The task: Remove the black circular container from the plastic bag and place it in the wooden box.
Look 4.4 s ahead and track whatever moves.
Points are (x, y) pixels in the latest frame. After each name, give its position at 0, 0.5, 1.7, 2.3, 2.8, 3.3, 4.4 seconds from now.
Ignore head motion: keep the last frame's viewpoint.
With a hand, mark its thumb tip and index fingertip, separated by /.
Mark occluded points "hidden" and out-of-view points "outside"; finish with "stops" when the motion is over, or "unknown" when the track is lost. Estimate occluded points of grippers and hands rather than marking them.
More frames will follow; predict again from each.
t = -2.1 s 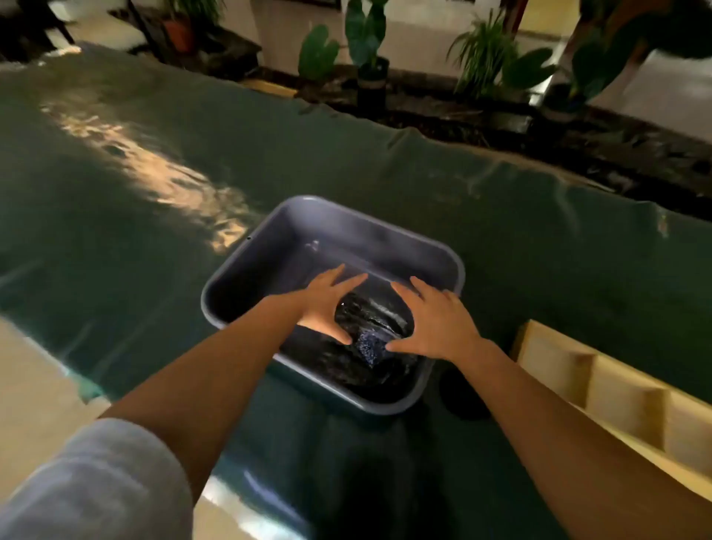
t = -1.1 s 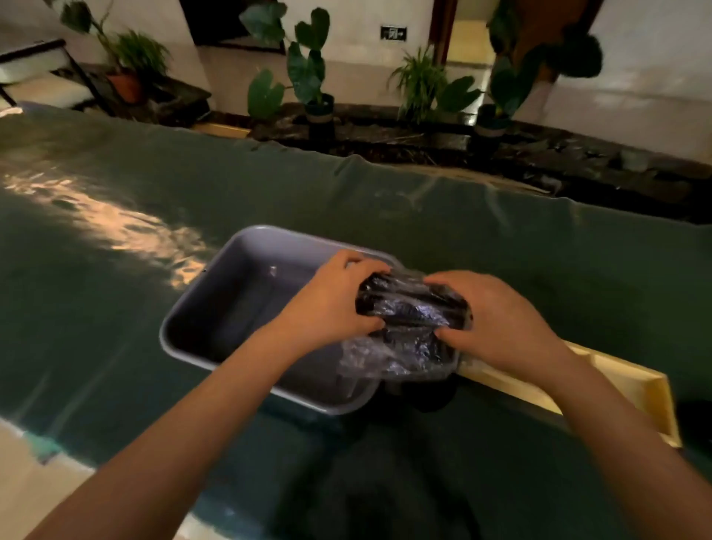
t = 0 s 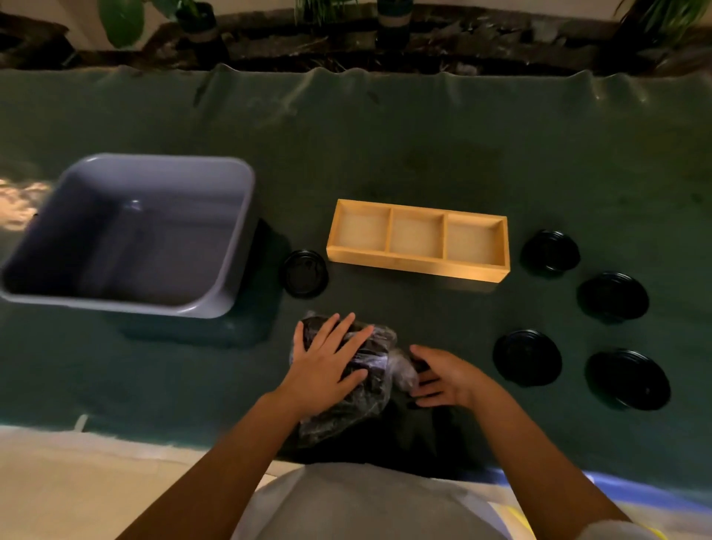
clear plastic bag: (356, 381) (377, 367) (394, 385) (392, 383) (399, 387) (405, 388) (412, 372)
stack of black lids: hidden hidden hidden hidden (399, 376) (415, 373) (423, 219)
left hand: (365, 365)/(368, 323) (360, 353)/(363, 315) (359, 365)/(364, 327) (342, 362)/(341, 319) (345, 371)/(341, 326) (345, 367)/(341, 326) (349, 359)/(338, 321)
right hand: (405, 352)/(404, 365) (465, 331)/(459, 333) (440, 353)/(441, 360) (421, 363)/(417, 354) (372, 353)/(379, 355) (413, 340)/(421, 340) (432, 219)/(437, 206)

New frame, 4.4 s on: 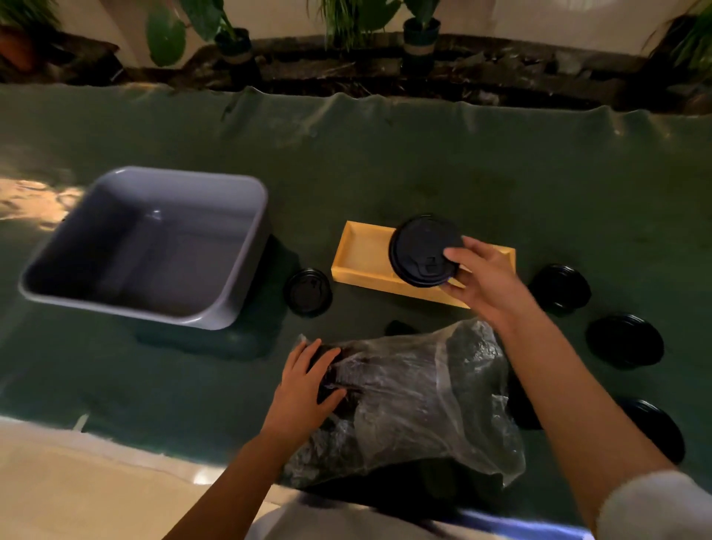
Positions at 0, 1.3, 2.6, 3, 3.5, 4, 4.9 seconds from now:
clear plastic bag: (406, 403) (409, 407) (400, 419) (397, 400) (410, 405) (406, 406) (405, 418)
stack of black lids: (425, 251) (369, 249) stops
stack of black lids: hidden hidden (387, 394) (472, 349) (428, 250) (421, 260) (423, 259)
stack of black lids: (334, 384) (329, 388) (315, 378) (316, 374) (319, 377) (317, 375) (327, 383)
left hand: (343, 384)/(336, 344) (339, 385)/(327, 331) (314, 379)/(315, 351) (312, 375)/(310, 350) (315, 384)/(314, 354) (315, 382)/(312, 352) (302, 375)/(306, 368)
right hand: (434, 251)/(441, 238) (488, 309)/(469, 308) (389, 387)/(402, 371) (479, 354)/(486, 324) (430, 243)/(437, 242) (429, 248)/(445, 246) (355, 384)/(348, 375)

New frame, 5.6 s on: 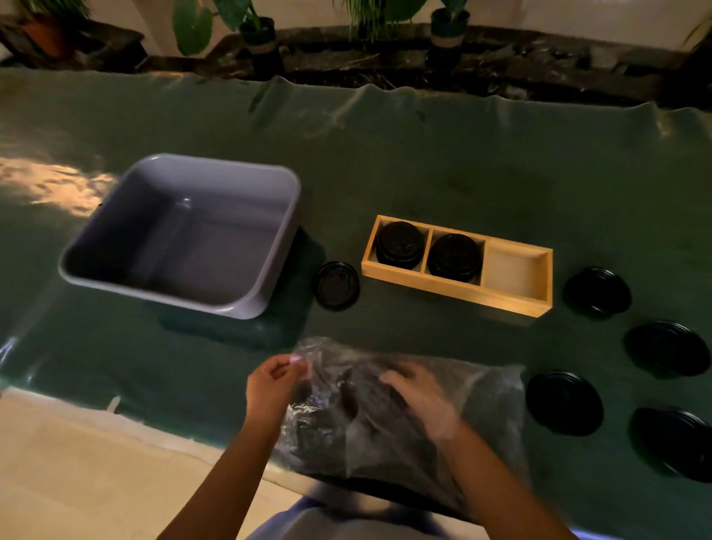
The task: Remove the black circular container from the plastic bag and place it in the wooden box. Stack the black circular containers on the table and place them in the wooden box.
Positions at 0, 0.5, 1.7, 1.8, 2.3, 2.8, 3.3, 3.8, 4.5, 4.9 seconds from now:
clear plastic bag: (400, 421) (401, 407) (427, 408) stops
stack of black lids: (376, 392) (438, 404) (514, 265) stops
black round lid: (564, 403) (564, 403) (564, 403) (564, 403) (563, 401) (590, 405) (644, 409) hidden hidden hidden
black round lid: (674, 442) (674, 442) (674, 442) (674, 442) (674, 442) (705, 427) (649, 405) (629, 380) hidden hidden
black round lid: (667, 349) (667, 349) (667, 349) (667, 349) (667, 349) (667, 349) (667, 349) (667, 348) (601, 349) (559, 328)
left hand: (303, 361)/(298, 355) (410, 442)/(407, 361) (494, 358)/(482, 323) (503, 359)/(491, 328) (547, 367)/(536, 355) (560, 384)/(565, 386) (618, 372)/(611, 380) (604, 366)/(611, 349) (591, 325)/(591, 323) (549, 322)/(552, 306)
right hand: (376, 376)/(380, 370) (447, 400)/(449, 384) (532, 250)/(532, 259) (534, 250)/(536, 255) outside outside (658, 393)/(686, 399) (706, 357)/outside (632, 326)/(645, 336) (634, 285)/(644, 291)

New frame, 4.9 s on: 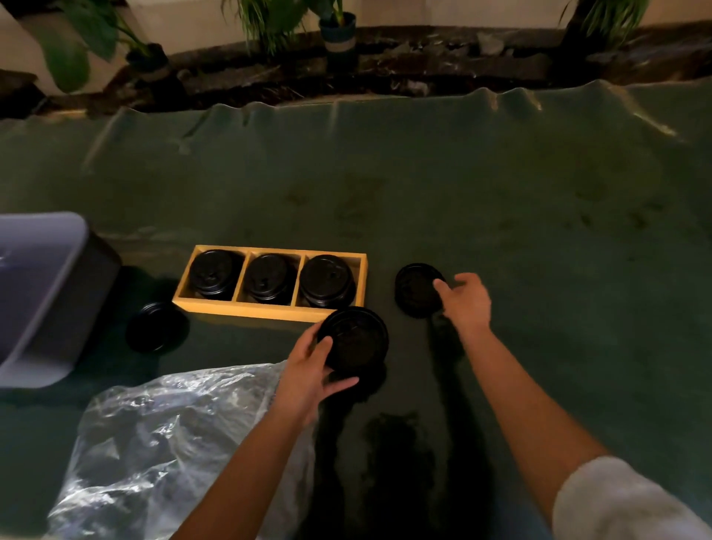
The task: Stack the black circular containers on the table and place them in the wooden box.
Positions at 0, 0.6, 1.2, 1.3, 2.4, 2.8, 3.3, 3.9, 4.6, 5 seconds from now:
clear plastic bag: (178, 451) (178, 451) (178, 451) (178, 451) (178, 451) (178, 451) (178, 451) (178, 451) (178, 451) (167, 468)
black round lid: (353, 340) (312, 334) hidden hidden hidden hidden hidden hidden hidden hidden
black round lid: (419, 289) (370, 291) (147, 368) (124, 378) hidden hidden hidden hidden hidden hidden
black round lid: (156, 327) (156, 327) (156, 327) (156, 327) (192, 342) (237, 355) (256, 325) (255, 268) stops
left hand: (329, 338)/(330, 321) (276, 332)/(286, 314) (108, 379)/(105, 363) (77, 392)/(74, 374) (143, 353)/(142, 337) (202, 370)/(199, 332) (224, 317)/(230, 300) (235, 275)/(238, 265) (175, 288)/(183, 284) (77, 426)/(89, 423)
right hand: (436, 279)/(454, 281) (386, 286)/(381, 289) (160, 317)/(169, 325) (158, 325)/(170, 337) (191, 311)/(192, 315) (252, 350)/(238, 332) (256, 302)/(263, 295) (265, 256)/(262, 242) (273, 263)/(283, 279) (253, 412)/(258, 428)

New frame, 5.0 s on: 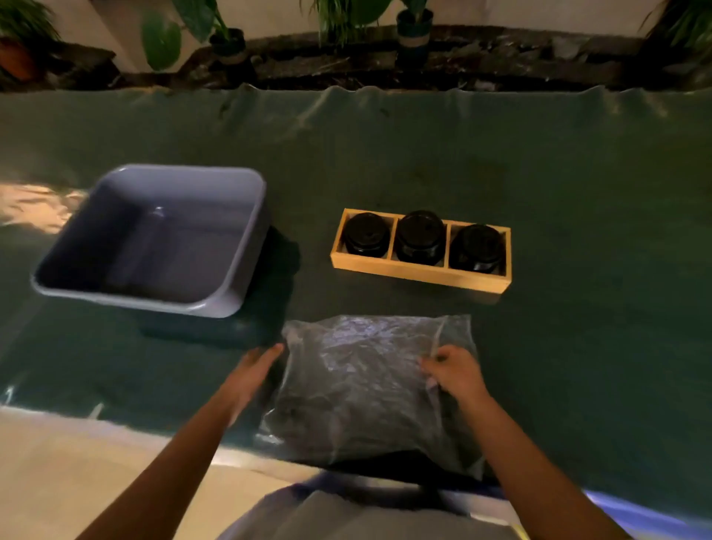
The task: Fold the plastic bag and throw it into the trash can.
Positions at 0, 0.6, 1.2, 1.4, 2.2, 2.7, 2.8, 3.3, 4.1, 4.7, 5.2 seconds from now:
clear plastic bag: (373, 387) (382, 364) (388, 284) (379, 246) (398, 264) (416, 251) (420, 253) (390, 286) (417, 267) (378, 248) (393, 246)
left hand: (282, 347)/(276, 350) (302, 335)/(308, 314) (285, 247)/(305, 208) (258, 183)/(266, 171) (305, 200)/(321, 195) (294, 214)/(319, 199) (282, 202)/(307, 196) (314, 217)/(335, 165) (342, 240)/(291, 180) (318, 231)/(330, 201) (308, 228)/(319, 217)
right hand: (417, 356)/(423, 371) (434, 277)/(460, 238) (420, 160)/(419, 164) (498, 107)/(495, 121) (487, 212)/(462, 207) (524, 219)/(500, 195) (524, 217)/(502, 202) (476, 213)/(495, 142) (444, 220)/(445, 201) (444, 250)/(475, 157) (467, 236)/(468, 228)

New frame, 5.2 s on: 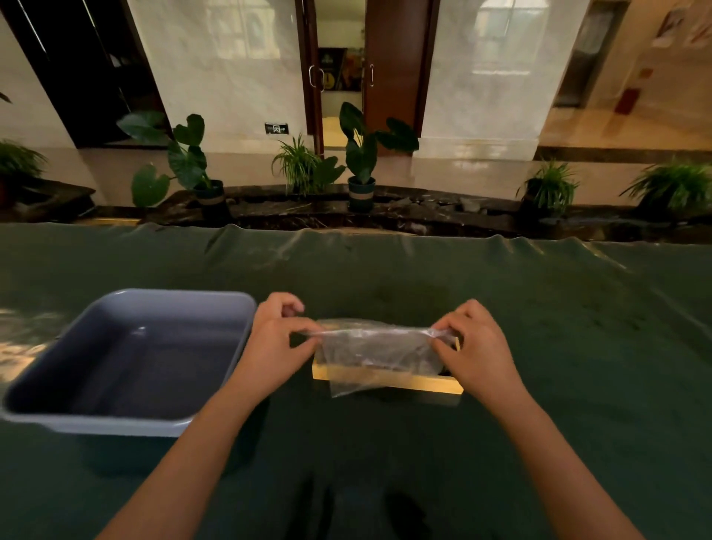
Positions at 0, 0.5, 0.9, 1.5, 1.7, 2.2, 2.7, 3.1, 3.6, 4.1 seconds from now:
clear plastic bag: (376, 351) (388, 368) (372, 351) (362, 355) (363, 359) (368, 362) (392, 372) (542, 459) outside outside
left hand: (318, 338)/(327, 329) (357, 327)/(315, 271) (360, 350)/(287, 302) (336, 341)/(349, 309) (354, 373)/(346, 306) (354, 371)/(345, 336) (371, 374)/(364, 344) (512, 452)/(514, 432) outside/(702, 534) outside
right hand: (432, 339)/(432, 334) (395, 345)/(389, 339) (386, 340)/(389, 325) (379, 363)/(379, 318) (388, 386)/(382, 315) (402, 354)/(399, 348) (429, 391)/(437, 343) (603, 487)/(599, 474) outside outside

